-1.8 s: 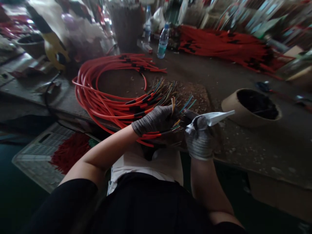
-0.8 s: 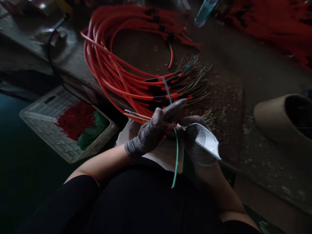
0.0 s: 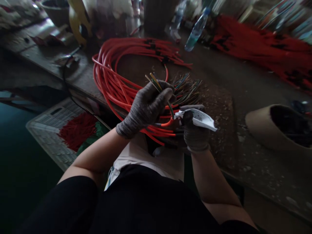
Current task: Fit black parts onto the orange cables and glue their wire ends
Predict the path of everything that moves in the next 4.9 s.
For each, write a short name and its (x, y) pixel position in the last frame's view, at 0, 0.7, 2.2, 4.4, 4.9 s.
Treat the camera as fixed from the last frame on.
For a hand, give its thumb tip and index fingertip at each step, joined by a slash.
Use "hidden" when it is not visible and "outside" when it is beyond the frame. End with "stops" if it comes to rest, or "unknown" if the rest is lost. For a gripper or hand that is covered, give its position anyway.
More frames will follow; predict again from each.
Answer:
flattened white glue tube: (197, 118) (192, 123) (272, 136) (202, 142) (191, 132)
orange cable with colored wire ends: (165, 124) (162, 128) (174, 127) hidden hidden
left hand: (177, 91)/(173, 92) (166, 109)/(177, 110) (160, 126)/(161, 124) (161, 114)/(181, 115) (160, 117)/(182, 113)
right hand: (185, 108)/(182, 109) (175, 117)/(172, 116) (245, 126)/(222, 117) (184, 131)/(176, 129) (175, 129)/(172, 132)

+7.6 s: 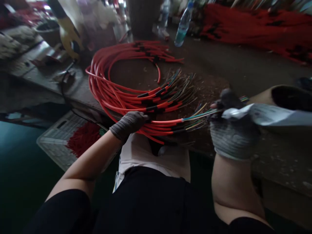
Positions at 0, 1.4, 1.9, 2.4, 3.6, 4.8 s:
flattened white glue tube: hidden (288, 113) (250, 136) (207, 129) (192, 109) (194, 127)
orange cable with colored wire ends: hidden (185, 120) (181, 124) (169, 131) (153, 128) (162, 131)
left hand: (144, 121)/(148, 119) (200, 124)/(198, 120) (205, 118)/(199, 118) (164, 122)/(180, 119) (150, 91)/(151, 91) (194, 168)/(199, 158)

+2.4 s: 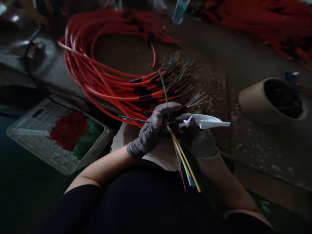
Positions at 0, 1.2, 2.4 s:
flattened white glue tube: (205, 122) (193, 99) (191, 119)
orange cable with colored wire ends: (165, 124) (147, 120) (158, 124)
left hand: (160, 114)/(177, 110) (146, 71)/(146, 73) (194, 166)/(200, 155)
right hand: (183, 118)/(177, 121) (169, 105)/(168, 105) (172, 120)/(166, 124)

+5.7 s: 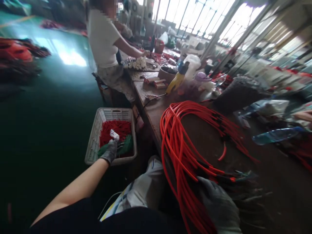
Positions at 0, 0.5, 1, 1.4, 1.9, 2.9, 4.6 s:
white glue tube with red and purple label: (150, 98) (151, 95) (169, 97) (207, 170) (213, 228) (205, 188) outside
right hand: (204, 186)/(198, 180) (205, 189)/(204, 177) (210, 183)/(205, 176) (241, 189)/(216, 187) outside (220, 210)/(198, 200) outside

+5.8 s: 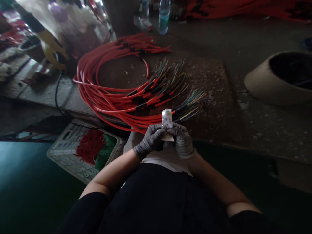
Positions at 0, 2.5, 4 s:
white glue tube with red and purple label: (167, 124) (196, 102) (148, 98)
orange cable with colored wire ends: hidden (148, 98) (127, 115)
left hand: (170, 128)/(165, 135) (166, 93)/(160, 92) (124, 87)/(128, 86)
right hand: (166, 129)/(167, 132) (188, 94)/(180, 94) (151, 91)/(145, 94)

